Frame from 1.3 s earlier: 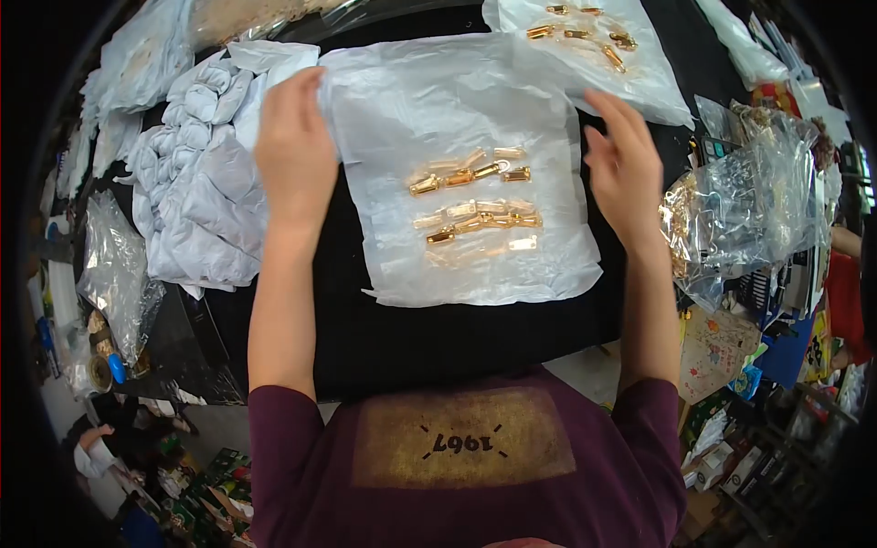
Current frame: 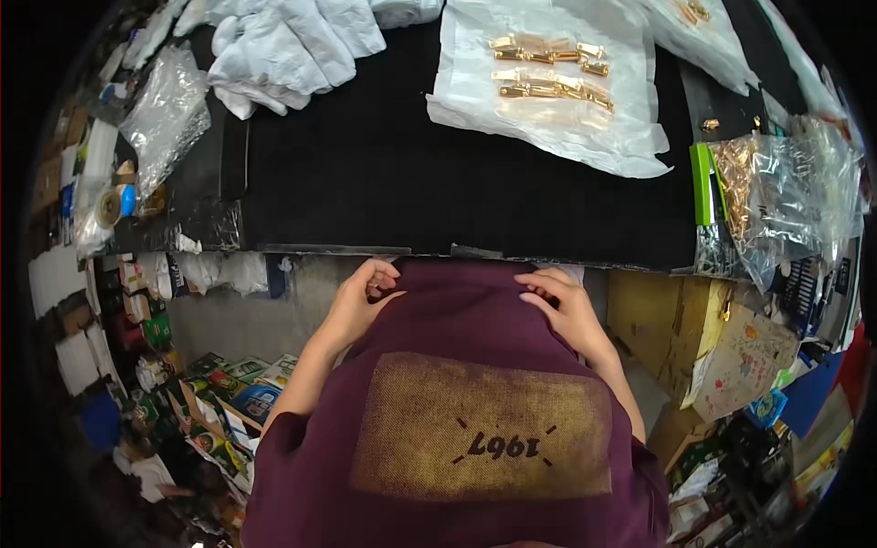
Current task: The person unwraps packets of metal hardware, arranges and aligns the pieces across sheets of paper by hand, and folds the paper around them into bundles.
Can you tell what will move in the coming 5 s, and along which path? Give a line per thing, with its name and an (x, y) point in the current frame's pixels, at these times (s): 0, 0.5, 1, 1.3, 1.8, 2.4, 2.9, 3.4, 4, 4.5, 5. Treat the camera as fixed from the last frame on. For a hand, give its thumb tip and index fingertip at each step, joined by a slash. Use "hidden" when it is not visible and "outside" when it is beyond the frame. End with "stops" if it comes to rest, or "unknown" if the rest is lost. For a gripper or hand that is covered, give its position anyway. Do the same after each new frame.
black pouch with strap: hidden hidden hidden hidden hidden hidden hidden hidden hidden (423, 517) (159, 415)
left hand: (397, 296)/(401, 274) (350, 309)/(364, 286) (179, 348)/(183, 336) (150, 373)/(159, 355) (181, 414)/(192, 409) (184, 403)/(194, 392) (229, 428)/(241, 420) (190, 356)/(201, 357) (206, 357)/(214, 362) (234, 355)/(235, 359) (215, 217)/(233, 202)
right hand: (523, 302)/(517, 276) (415, 327)/(405, 317) (226, 355)/(230, 339) (162, 332)/(165, 326) (150, 369)/(159, 365) (170, 355)/(185, 341) (213, 182)/(220, 216) (418, 535)/(447, 525) outside outside unknown

